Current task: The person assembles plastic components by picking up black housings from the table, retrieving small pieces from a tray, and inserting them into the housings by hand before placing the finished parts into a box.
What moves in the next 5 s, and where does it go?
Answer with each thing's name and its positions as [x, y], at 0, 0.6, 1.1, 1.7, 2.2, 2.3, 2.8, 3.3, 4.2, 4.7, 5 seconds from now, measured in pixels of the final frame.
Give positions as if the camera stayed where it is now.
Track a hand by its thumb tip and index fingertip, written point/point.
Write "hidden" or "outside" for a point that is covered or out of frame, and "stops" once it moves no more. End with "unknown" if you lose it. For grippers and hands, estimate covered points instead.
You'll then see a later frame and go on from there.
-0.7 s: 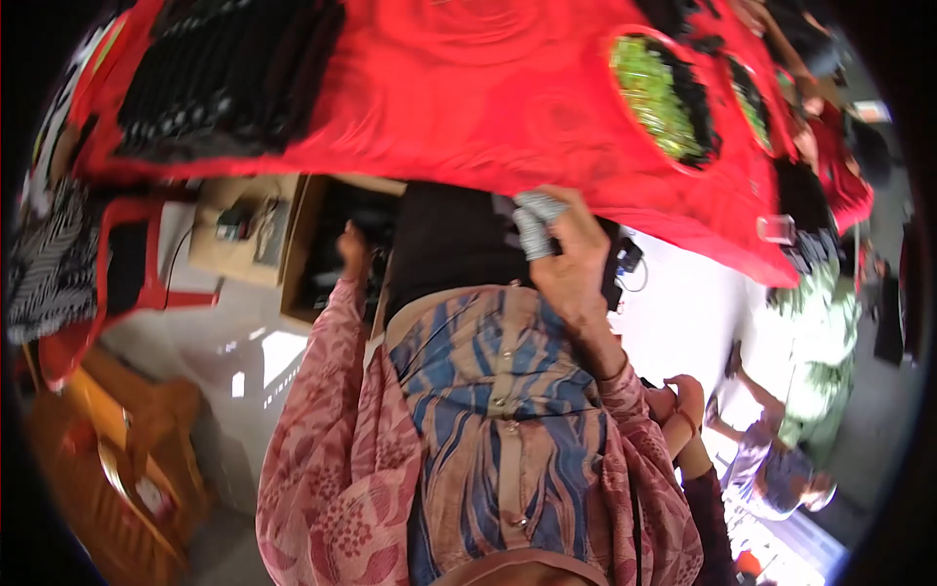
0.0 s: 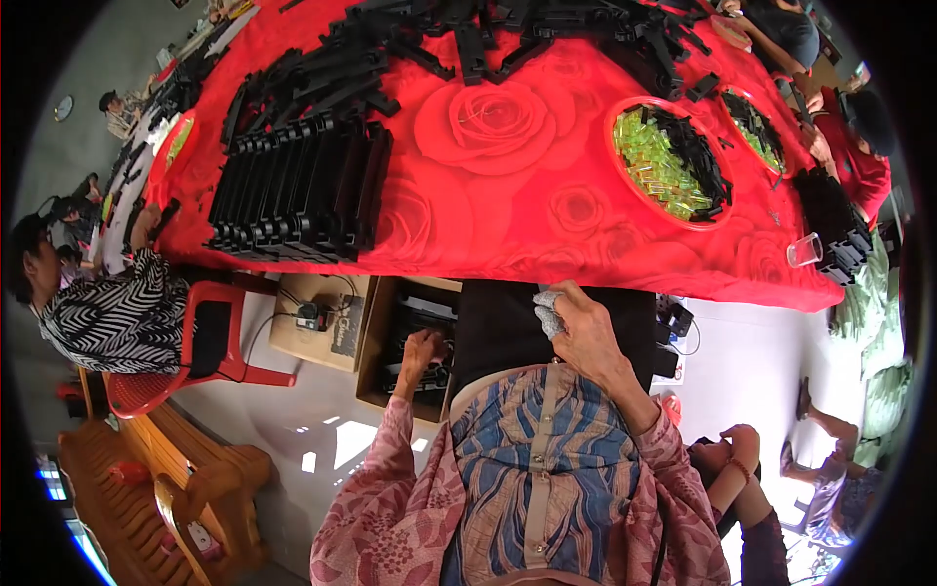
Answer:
long black plastic housing: [515, 62] [515, 62] [524, 54] [535, 174] [539, 232] [544, 241] [541, 258] [536, 266] [558, 272] stops
small yellow-green vial: hidden hidden hidden hidden hidden hidden hidden hidden hidden [629, 236] [578, 266]
left hand: [436, 334]/[442, 339] [540, 168]/[543, 167] [514, 85]/[500, 64] [531, 233]/[525, 217] [546, 298]/[541, 286] [557, 315]/[552, 303] [515, 276]/[533, 272] [513, 279]/[534, 280] [536, 279]/[555, 279] [544, 273]/[561, 276] [547, 277]/[560, 281]
right hand: [561, 329]/[553, 309] [556, 334]/[550, 321] [552, 340]/[545, 326] [565, 329]/[559, 316] [577, 308]/[570, 297] [566, 296]/[564, 279] [556, 319]/[543, 308] [682, 214]/[683, 201] [675, 188]/[672, 173] [640, 224]/[644, 210] [586, 258]/[588, 244]

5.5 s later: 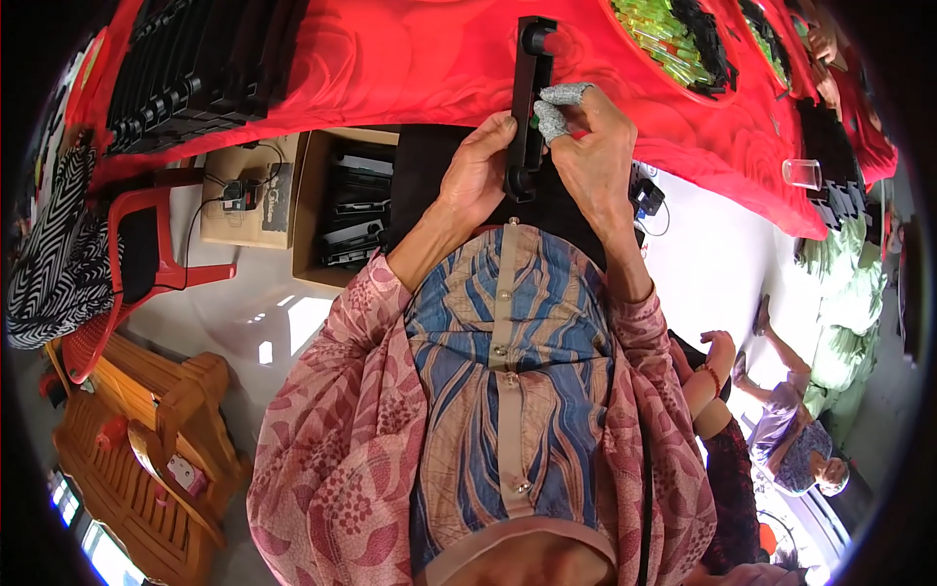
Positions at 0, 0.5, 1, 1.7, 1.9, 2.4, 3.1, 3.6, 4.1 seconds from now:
long black plastic housing: [529, 110] [529, 107] [527, 109] [523, 106] [520, 106] [523, 98] [519, 102] [510, 89] [533, 99]
right hand: [558, 125]/[556, 101] [554, 134]/[551, 107] [553, 140]/[550, 105] [536, 153]/[541, 130] [530, 160]/[536, 133] [525, 159]/[533, 138] [522, 173]/[533, 144] [517, 154]/[523, 122] [548, 174]/[546, 145]

